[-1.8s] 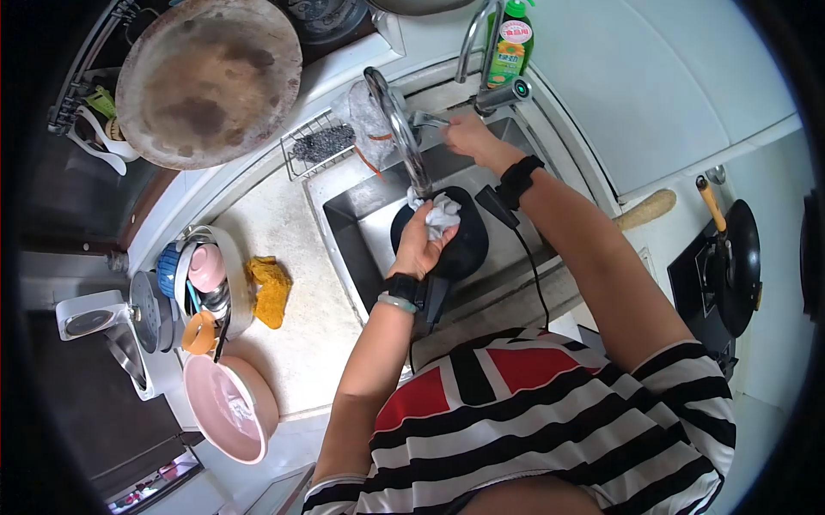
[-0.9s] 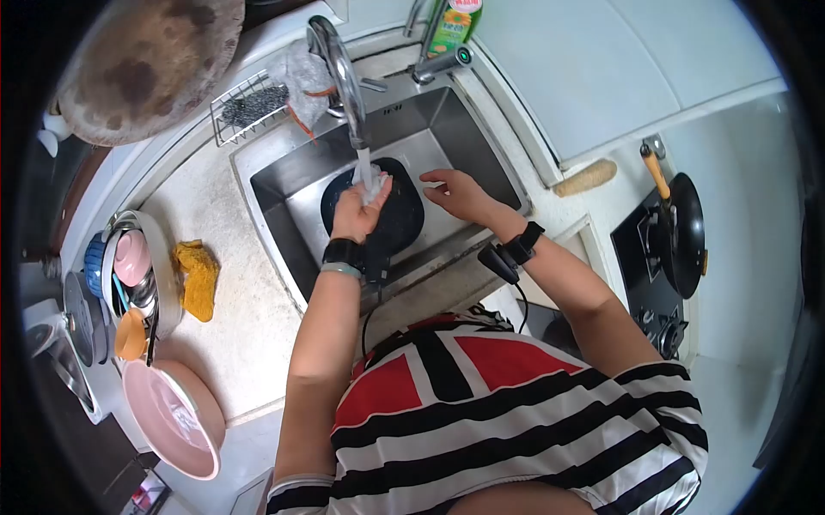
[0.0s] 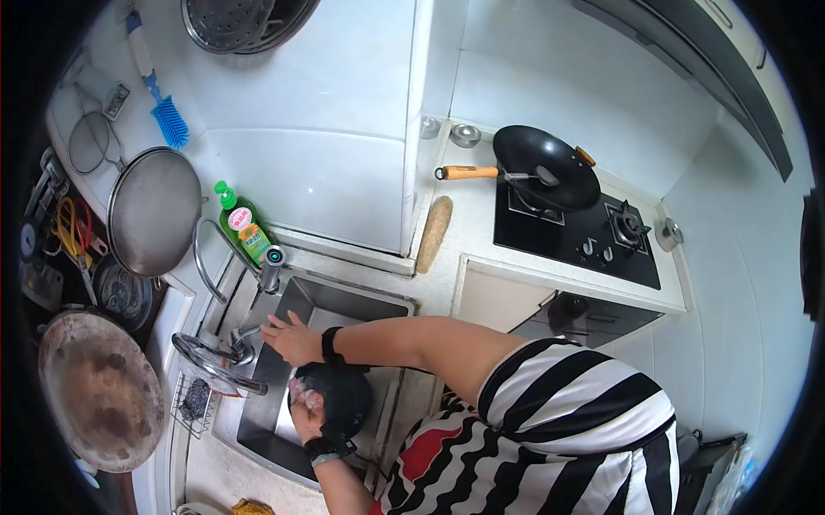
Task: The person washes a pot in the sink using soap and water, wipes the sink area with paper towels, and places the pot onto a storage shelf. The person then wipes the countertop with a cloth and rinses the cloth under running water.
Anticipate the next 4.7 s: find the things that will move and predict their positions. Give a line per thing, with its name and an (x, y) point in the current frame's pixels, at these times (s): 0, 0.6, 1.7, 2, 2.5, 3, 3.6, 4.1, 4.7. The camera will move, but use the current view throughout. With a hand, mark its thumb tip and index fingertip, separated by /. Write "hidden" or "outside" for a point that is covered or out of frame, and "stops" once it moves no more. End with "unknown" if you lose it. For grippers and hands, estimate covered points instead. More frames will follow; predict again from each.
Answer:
crumpled white paper towel: (305, 394) (305, 418) (326, 393) (313, 393) (378, 347) (469, 219) stops
steel wool scrubber: (195, 399) (195, 399) (195, 399) (195, 399) (195, 399) (195, 399) (195, 399) (183, 410) (336, 392)
left hand: (300, 391)/(292, 380) (290, 407)/(301, 415) (329, 384)/(338, 380) (325, 387)/(330, 393) (380, 335)/(408, 325) (345, 422)/(343, 418) (213, 449)/(201, 444) (171, 420)/(161, 427) (321, 417)/(313, 426)
right hand: (291, 357)/(263, 334) (364, 402)/(342, 379) (371, 381)/(365, 377) (365, 380)/(354, 371) (398, 352)/(394, 340) (457, 247)/(446, 230) (344, 466)/(322, 461) (354, 441)/(339, 433) (319, 392)/(320, 383)

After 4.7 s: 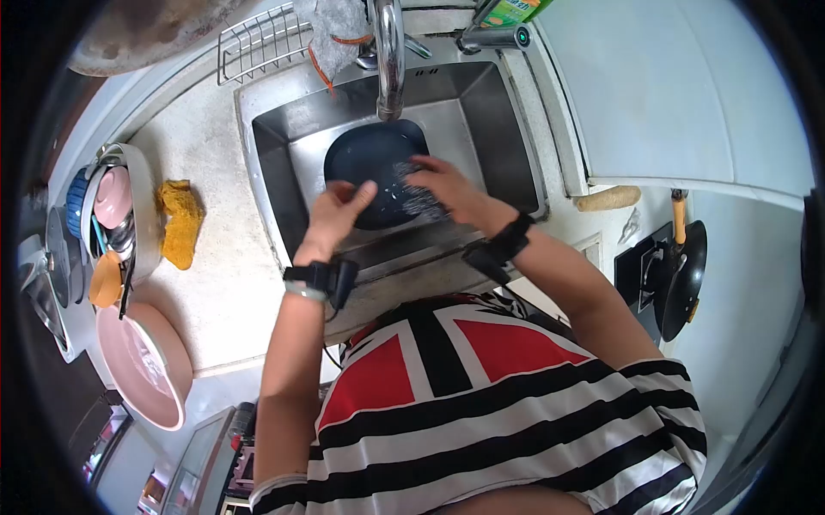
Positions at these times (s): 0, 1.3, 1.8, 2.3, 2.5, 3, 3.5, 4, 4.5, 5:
dark blue basin: (376, 170) (424, 181) (389, 181) (364, 156) (322, 168) (288, 222) (277, 236) (248, 244) (259, 241) (365, 171)
steel wool scrubber: (415, 191) (490, 158) (477, 120) (461, 81) (383, 99) (427, 89) hidden hidden hidden (451, 97)
left hand: (372, 193)/(345, 187) (377, 189)/(374, 161) (346, 211)/(345, 183) (331, 204)/(327, 189) (291, 229)/(291, 209) (264, 284)/(259, 257) (250, 310)/(243, 286) (222, 333)/(215, 306) (235, 312)/(227, 288) (327, 209)/(323, 189)
right hand: (410, 176)/(410, 164) (500, 168)/(502, 169) (508, 201)/(512, 200) (458, 92)/(473, 89) (382, 105)/(381, 98) (418, 100)/(430, 97) (353, 98)/(349, 96) (277, 111)/(267, 117) (285, 144)/(283, 136) (451, 95)/(450, 95)

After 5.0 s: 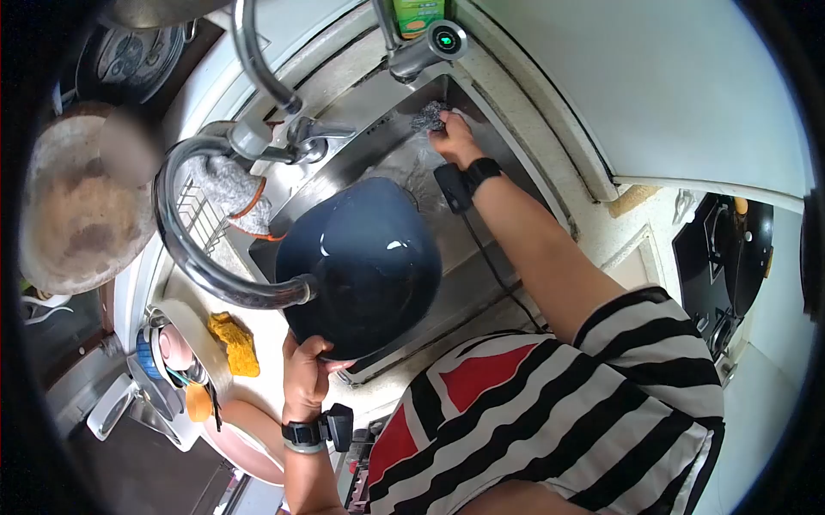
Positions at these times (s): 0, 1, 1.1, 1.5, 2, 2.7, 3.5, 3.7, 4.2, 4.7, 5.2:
dark blue basin: (358, 269) (322, 328) (308, 348) (299, 362) (368, 319) (370, 323) (308, 356) (286, 365) (263, 366) (250, 365) (252, 362)
steel wool scrubber: (431, 118) (389, 157) (354, 193) (403, 185) (471, 176) (494, 224) (413, 315) (484, 264) (377, 325) (350, 296) (326, 267)
left hand: (324, 346)/(318, 321) (307, 409)/(301, 391) (303, 423)/(293, 401) (306, 433)/(292, 413) (334, 383)/(326, 347) (336, 376)/(308, 323) (271, 409)/(248, 367) (254, 417)/(229, 383) (245, 421)/(219, 397) (239, 421)/(217, 407) (249, 428)/(224, 412)
right hand: (428, 119)/(428, 118) (387, 151)/(409, 138) (359, 181)/(372, 170) (336, 224)/(327, 218) (483, 178)/(482, 170) (515, 223)/(516, 218) (402, 324)/(400, 320) (469, 273)/(467, 273) (371, 331)/(369, 314) (333, 265)/(325, 264) (342, 269)/(338, 265)

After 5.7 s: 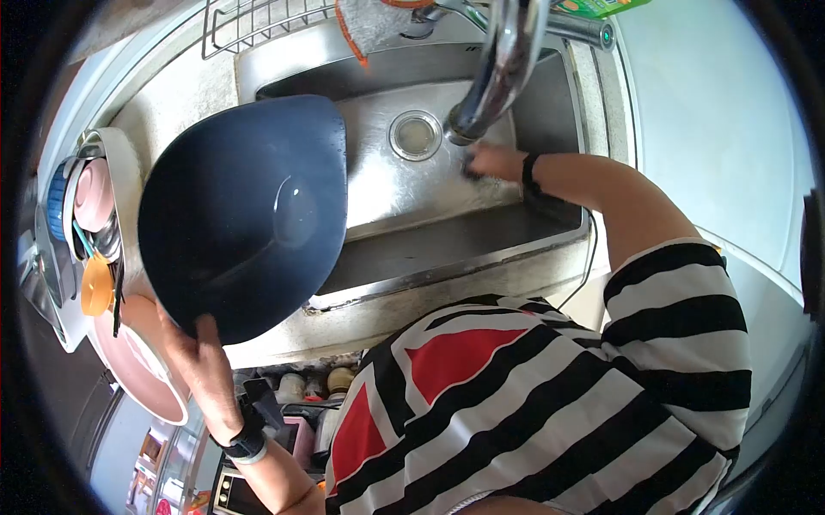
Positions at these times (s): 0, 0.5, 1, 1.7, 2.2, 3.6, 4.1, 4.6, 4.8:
dark blue basin: (244, 214) (341, 195) (409, 178) (411, 160) (460, 156) (370, 233) (292, 224) (430, 192) (433, 193)
steel wool scrubber: (472, 166) (480, 98) (507, 64) (401, 224) (400, 166) (520, 120) (507, 93) (516, 79) (531, 97)
chrome faucet lever: (469, 15) (469, 15) (496, 16) (487, 15) (481, 14) (481, 14) (481, 14) (467, 4) (464, 1)
left hand: (202, 320)/(173, 280) (284, 283)/(268, 233) (355, 241)/(353, 215) (367, 219)/(341, 185) (392, 197)/(394, 178) (301, 298)/(320, 278) (279, 315)/(222, 267) (408, 273)/(376, 236) (422, 270)/(388, 236)
right hand: (479, 171)/(474, 169) (485, 86)/(475, 71) (518, 69)/(498, 45) (425, 212)/(404, 194) (410, 184)/(388, 152) (527, 128)/(532, 69) (516, 75)/(508, 47) (530, 67)/(495, 28) (541, 82)/(520, 57)

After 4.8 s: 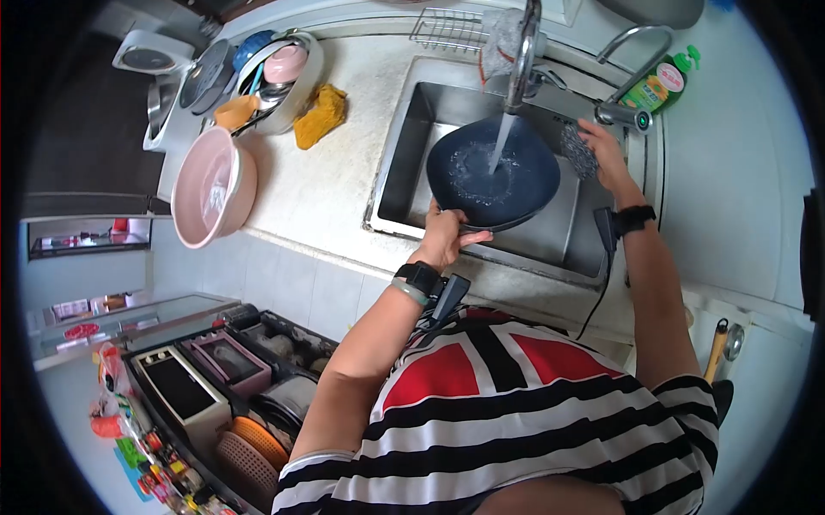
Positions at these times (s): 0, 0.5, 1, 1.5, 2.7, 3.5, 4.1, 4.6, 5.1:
dark blue basin: (492, 173) (479, 178) (476, 182) (459, 174) (496, 170) (464, 164) (435, 148) (467, 164) (489, 182)
steel wool scrubber: (577, 149) (576, 163) (558, 174) (538, 155) (490, 191) (476, 108) (471, 27) stops
left hand: (463, 216)/(453, 192) (455, 219)/(439, 190) (449, 217)/(445, 191) (430, 220)/(417, 177) (458, 214)/(443, 172) (424, 194)/(413, 159) (399, 179)/(394, 140) (414, 198)/(407, 173) (381, 225)/(347, 166)
right hand: (585, 137)/(578, 123) (578, 158)/(578, 142) (565, 169)/(565, 153) (553, 150)/(549, 135) (510, 194)/(498, 175) (468, 104)/(458, 99) (465, 158)/(479, 117) (490, 206)/(507, 188) (529, 222)/(544, 194)

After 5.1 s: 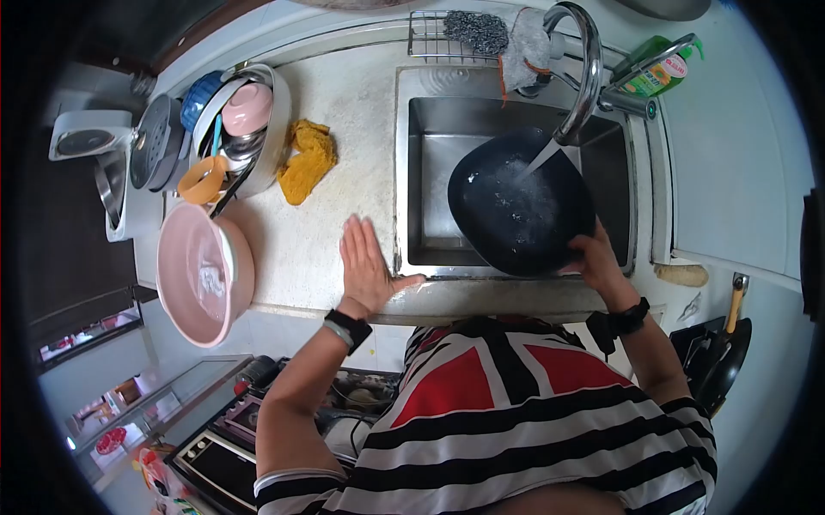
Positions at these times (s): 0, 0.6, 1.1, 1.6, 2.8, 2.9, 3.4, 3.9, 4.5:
dark blue basin: (522, 203) (545, 193) (577, 221) (572, 204) (595, 205) (595, 200) (568, 185) (529, 181) (509, 214)
left hand: (422, 277)/(364, 221) (466, 79)/(430, 41) (513, 180)/(507, 174) (428, 204)/(422, 180) (531, 158)/(527, 160) (524, 150)/(528, 153) (518, 193)/(503, 183) (476, 236)/(444, 199) (475, 240)/(448, 208)
right hand: (574, 241)/(578, 206) (591, 246)/(599, 206) (618, 267)/(626, 235) (609, 237)/(600, 236) (652, 252)/(653, 203) (653, 249)/(655, 195) (621, 218)/(617, 193) (580, 155)/(583, 134) (530, 136)/(509, 136)

